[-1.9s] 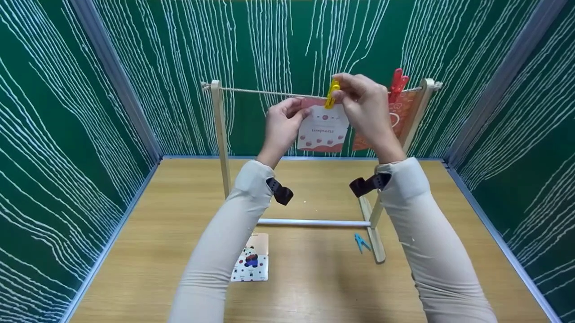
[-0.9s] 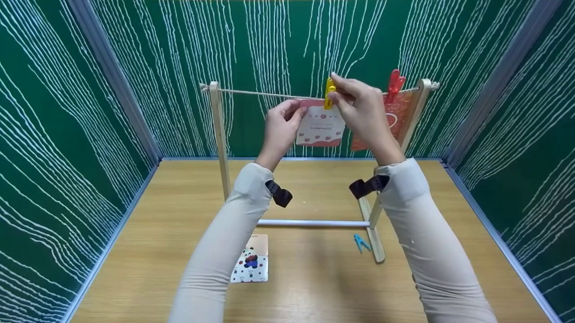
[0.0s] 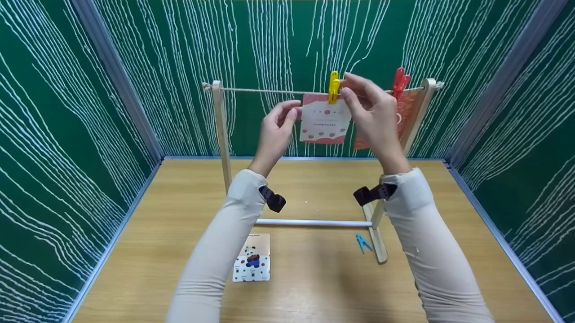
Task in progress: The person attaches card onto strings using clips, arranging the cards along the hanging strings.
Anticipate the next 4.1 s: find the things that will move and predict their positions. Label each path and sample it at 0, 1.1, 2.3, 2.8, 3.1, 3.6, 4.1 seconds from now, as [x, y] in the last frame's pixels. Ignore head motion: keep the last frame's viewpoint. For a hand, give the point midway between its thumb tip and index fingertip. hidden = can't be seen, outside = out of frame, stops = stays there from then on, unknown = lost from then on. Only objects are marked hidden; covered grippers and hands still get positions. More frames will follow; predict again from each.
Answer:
left hand: [311, 105] [290, 137] [268, 190] [261, 208] [258, 216] [255, 226] [254, 230]
right hand: [355, 80] [366, 130] [371, 183] [370, 202] [370, 211] [373, 225] [376, 234]

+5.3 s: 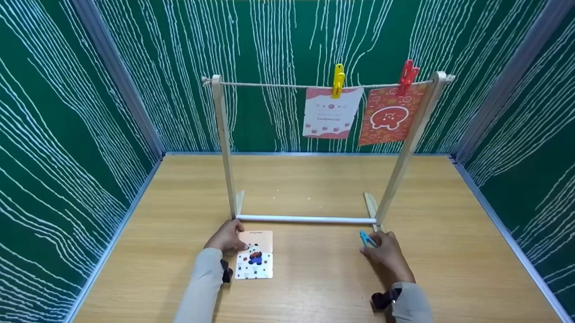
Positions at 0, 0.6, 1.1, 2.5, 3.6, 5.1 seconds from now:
panda card with dots: [255, 255] [255, 255] [256, 256] [256, 255] [258, 246] [258, 198]
blue clothespin: [367, 239] [365, 239] [364, 239] [362, 239] [356, 230] [337, 196]
left hand: [257, 238] [257, 238] [256, 239] [254, 237] [254, 221] [251, 181]
right hand: [377, 242] [377, 242] [377, 243] [376, 239] [371, 221] [347, 185]

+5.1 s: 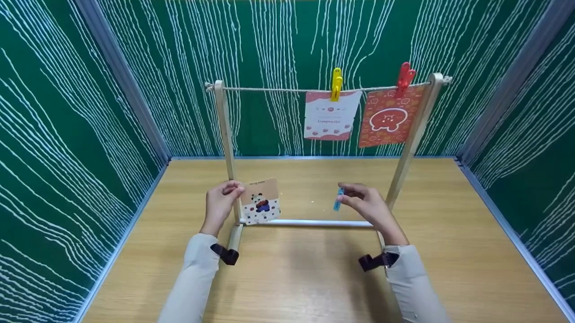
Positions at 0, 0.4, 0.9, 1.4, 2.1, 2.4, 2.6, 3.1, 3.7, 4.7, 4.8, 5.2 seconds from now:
panda card with dots: [261, 202] [263, 189] [266, 172] [267, 155] [266, 136] [264, 131] [264, 129] [264, 125] [263, 122] [260, 126] stops
blue clothespin: [339, 199] [332, 186] [321, 170] [308, 150] [291, 117] [286, 102] [282, 96] [276, 85] [270, 84] [261, 95] stops
left hand: [254, 185] [256, 173] [258, 156] [259, 138] [255, 117] [251, 109] [252, 107] [253, 100] stops
right hand: [349, 188] [342, 176] [332, 160] [322, 143] [309, 110] [305, 96] [302, 89] [295, 76] [287, 71] [275, 81] stops

